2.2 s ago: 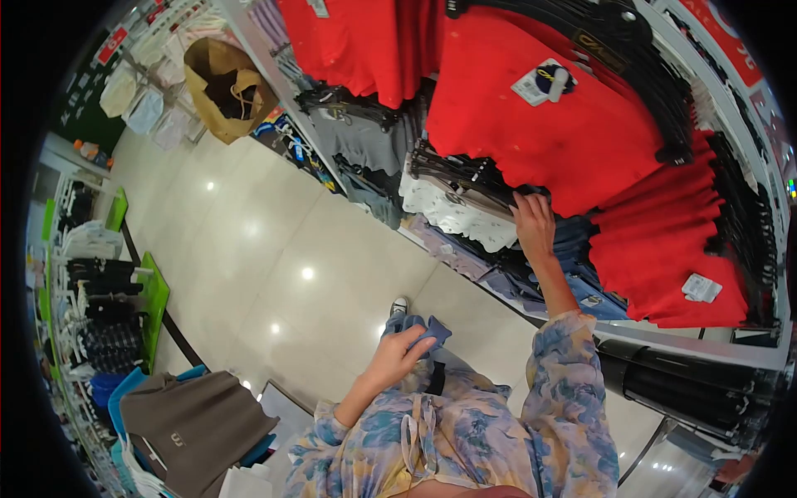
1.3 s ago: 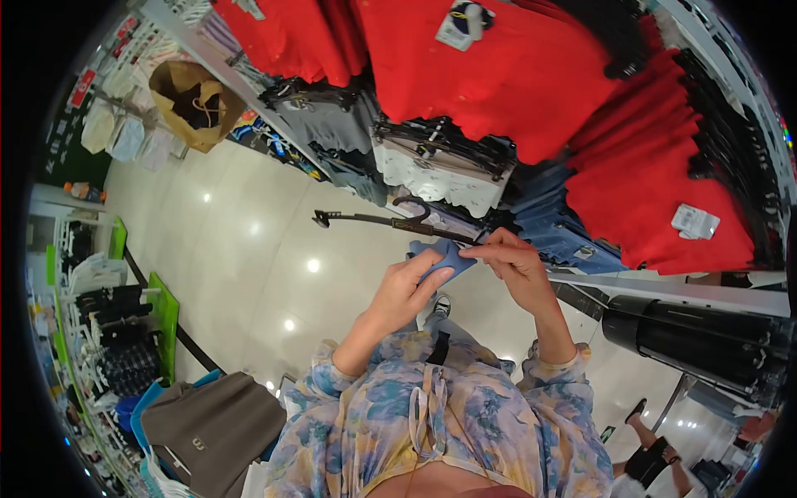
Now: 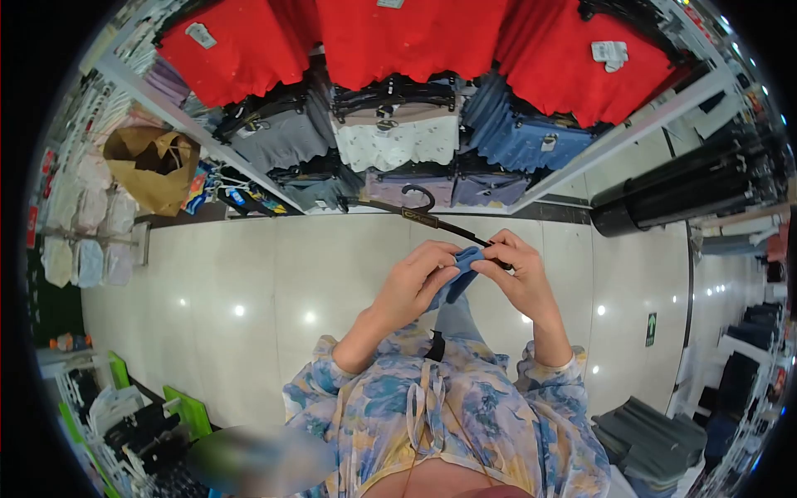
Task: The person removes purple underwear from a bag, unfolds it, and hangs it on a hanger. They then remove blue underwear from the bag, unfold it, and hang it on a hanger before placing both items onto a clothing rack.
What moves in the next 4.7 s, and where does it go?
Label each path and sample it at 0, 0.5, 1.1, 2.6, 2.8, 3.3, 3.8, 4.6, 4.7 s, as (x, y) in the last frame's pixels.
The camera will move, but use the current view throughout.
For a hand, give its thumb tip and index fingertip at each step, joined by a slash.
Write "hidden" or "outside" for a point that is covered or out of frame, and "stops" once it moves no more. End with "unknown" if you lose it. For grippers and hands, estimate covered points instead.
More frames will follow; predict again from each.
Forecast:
blue underwear: (462, 268) (473, 300) (493, 329) (459, 310) (477, 319) (480, 323) (478, 319) (518, 308) (524, 316)
black clip hanger: (420, 217) (430, 251) (451, 282) (461, 217) (402, 259) (384, 277) (387, 271) (481, 212) (508, 215)
left hand: (454, 272)/(451, 267) (464, 310)/(461, 304) (487, 329)/(482, 312) (452, 300)/(450, 292) (474, 309)/(472, 299) (479, 311)/(477, 299) (478, 299)/(476, 291) (475, 342)/(460, 318) (467, 343)/(458, 316)
right hand: (476, 268)/(480, 260) (479, 306)/(479, 287) (509, 323)/(508, 316) (533, 291)/(537, 290) (516, 300)/(520, 296) (498, 301)/(503, 297) (493, 295)/(497, 287) (569, 250)/(560, 243) (586, 249)/(576, 241)

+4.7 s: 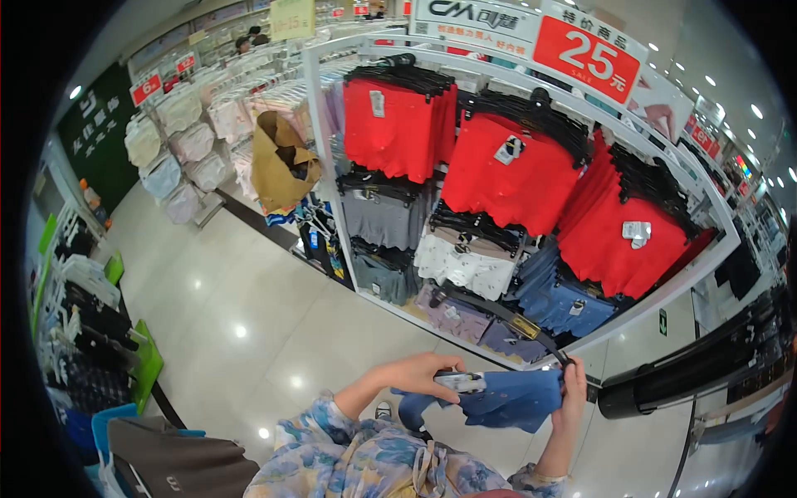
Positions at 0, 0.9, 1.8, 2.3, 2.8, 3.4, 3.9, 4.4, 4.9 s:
blue underwear: (508, 397) (493, 377) (476, 400) (474, 361) (470, 373) (473, 366) (467, 353) (468, 387) (475, 385)
black clip hanger: (522, 326) (535, 346) (504, 401) (497, 373) (498, 367) (500, 379) (504, 368) (492, 399) (500, 401)
left hand: (460, 396)/(461, 379) (454, 336)/(452, 330) (473, 354)/(471, 346) (475, 337)/(469, 335) (481, 346)/(484, 341) (480, 358)/(479, 347) (466, 342)/(466, 337) (477, 367)/(482, 361) (480, 357)/(483, 349)
right hand: (570, 365)/(565, 358) (584, 384)/(580, 380) (466, 359)/(468, 341) (484, 359)/(486, 356) (488, 354)/(487, 353) (505, 344)/(496, 345) (490, 359)/(507, 349) (468, 384)/(475, 356) (502, 357)/(498, 358)

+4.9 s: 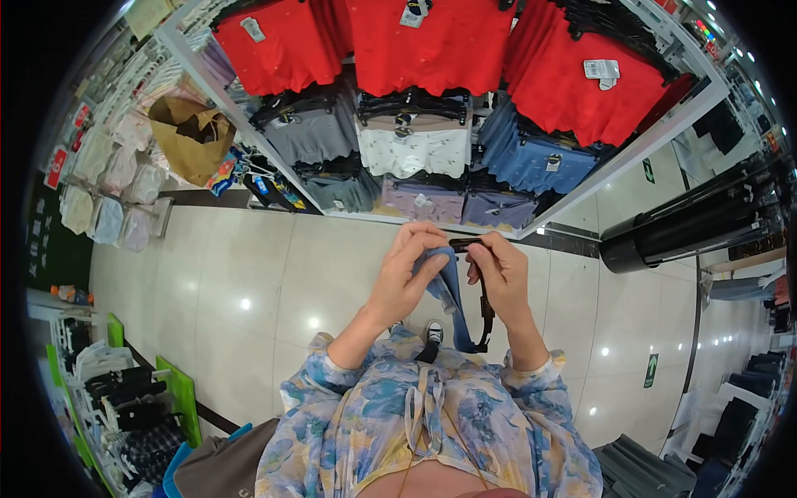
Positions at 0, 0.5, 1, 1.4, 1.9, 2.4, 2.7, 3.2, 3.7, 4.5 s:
blue underwear: (448, 293) (450, 297) (457, 297) (460, 291) (470, 293) (455, 217) (461, 223) (450, 301) (479, 290) (600, 186)
black clip hanger: (486, 303) (494, 306) (497, 309) (503, 321) (534, 281) (467, 158) (475, 172) (447, 274) (494, 262) (597, 169)
left hand: (443, 258)/(443, 246) (444, 251)/(442, 248) (447, 251)/(445, 248) (444, 247)/(446, 245) (453, 252)/(448, 241) (369, 157)/(379, 165) (381, 165)/(388, 172) (390, 268)/(394, 275) (441, 243)/(441, 240) (579, 121)/(579, 122)
right hand: (471, 248)/(468, 250) (484, 250)/(478, 259) (482, 250)/(478, 258) (471, 251)/(472, 258) (449, 247)/(462, 235) (549, 208)/(557, 209) (551, 219)/(564, 231) (500, 287)/(499, 290) (535, 288)/(530, 294) (626, 192)/(625, 195)

